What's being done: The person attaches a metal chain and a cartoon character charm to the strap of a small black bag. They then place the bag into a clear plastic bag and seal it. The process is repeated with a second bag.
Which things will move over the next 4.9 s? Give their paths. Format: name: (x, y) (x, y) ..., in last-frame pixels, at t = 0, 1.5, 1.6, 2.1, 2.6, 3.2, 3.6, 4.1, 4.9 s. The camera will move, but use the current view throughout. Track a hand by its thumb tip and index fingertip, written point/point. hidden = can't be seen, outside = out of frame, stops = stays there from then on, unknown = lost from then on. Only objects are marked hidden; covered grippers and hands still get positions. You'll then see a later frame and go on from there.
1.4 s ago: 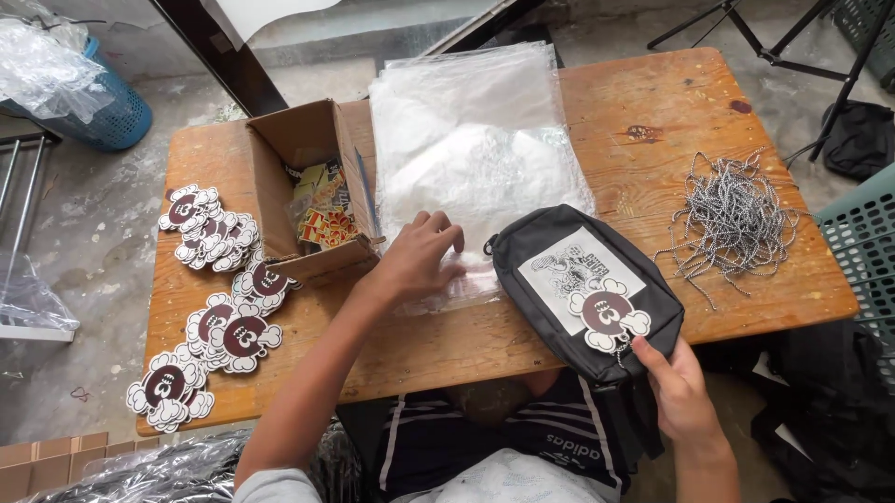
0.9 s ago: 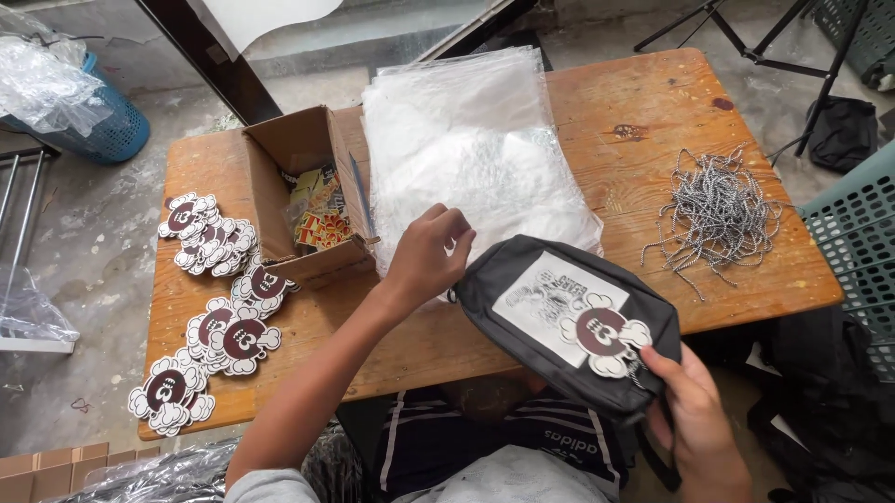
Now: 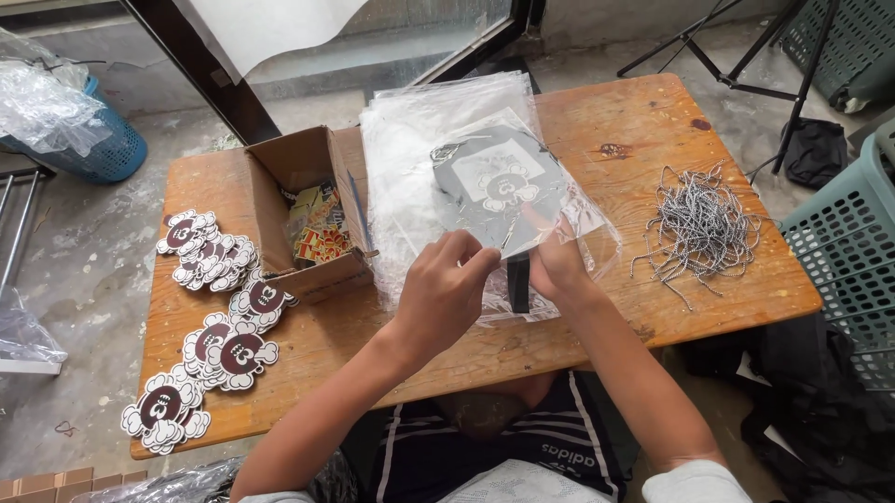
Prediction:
clear plastic bag: (487, 203) (469, 211) (469, 211) (468, 212) (463, 209) (463, 209) (463, 209) (463, 209) (472, 204)
left hand: (482, 258)/(493, 267) (436, 337)/(417, 309) (454, 311)/(441, 283) (477, 276)/(464, 223) (348, 283)/(323, 250) (360, 308)/(337, 282) (362, 306)/(335, 278) (433, 310)/(421, 294) (480, 261)/(485, 250)
right hand: (522, 199)/(522, 176) (531, 343)/(546, 305) (541, 287)/(551, 267) (481, 250)/(494, 203) (397, 197)/(400, 186) (308, 211)/(305, 209) (290, 197)/(283, 194) (510, 271)/(498, 234) (459, 303)/(466, 263)

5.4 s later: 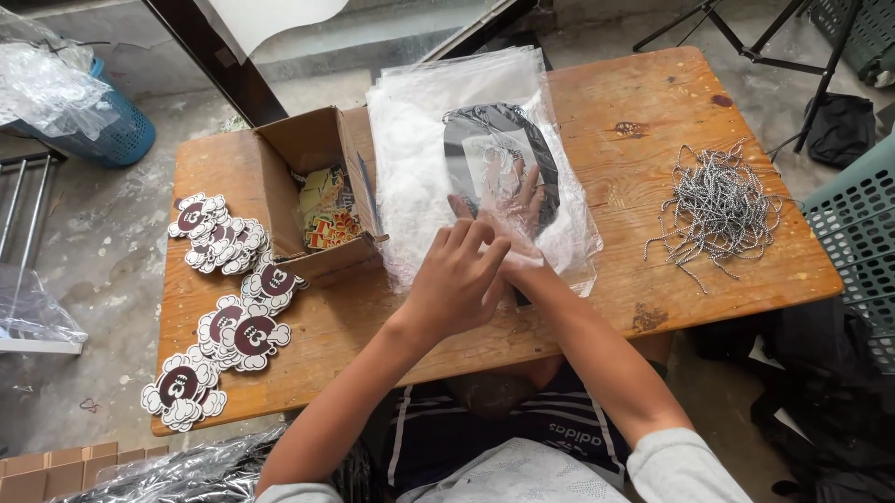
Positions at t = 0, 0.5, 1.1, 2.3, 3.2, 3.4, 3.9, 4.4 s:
small black pouch with cartoon charm: (499, 168) (499, 168) (499, 168) (513, 195) (513, 194) (515, 195) (512, 193) (514, 175)
left hand: (496, 274)/(506, 247) (420, 315)/(428, 286) (401, 304)/(410, 302) (412, 266)/(421, 253) (417, 243)/(416, 246) (419, 245)/(413, 244) (493, 277)/(507, 243) (504, 236)/(516, 211)
right hand: (454, 199)/(497, 163) (510, 341)/(532, 280) (581, 261)/(576, 264) (599, 197)/(596, 205) (599, 199)/(601, 200) (598, 200)/(602, 199) (585, 199)/(593, 195) (523, 228)/(524, 209)

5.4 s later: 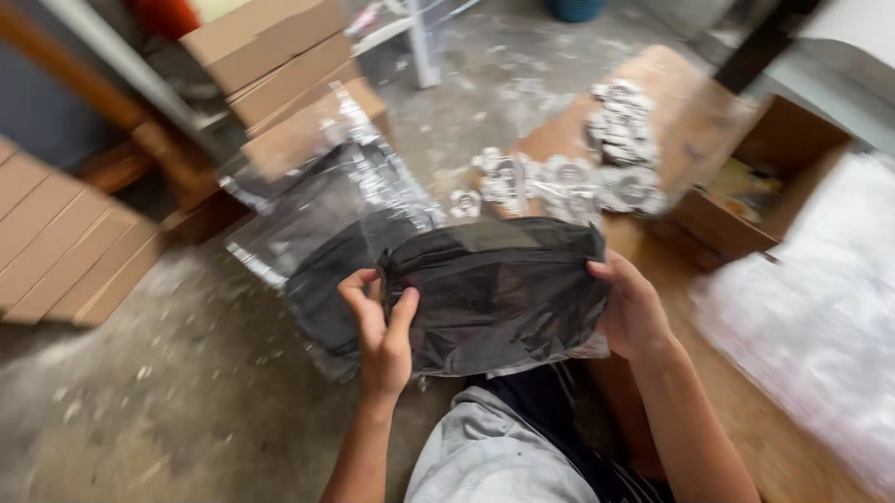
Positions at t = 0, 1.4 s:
small black pouch with cartoon charm: (492, 295) (385, 252)
clear plastic bag: (489, 298) (372, 242)
left hand: (410, 291)/(381, 276) (345, 284)/(319, 280)
right hand: (589, 261)/(573, 247) (422, 216)/(438, 189)

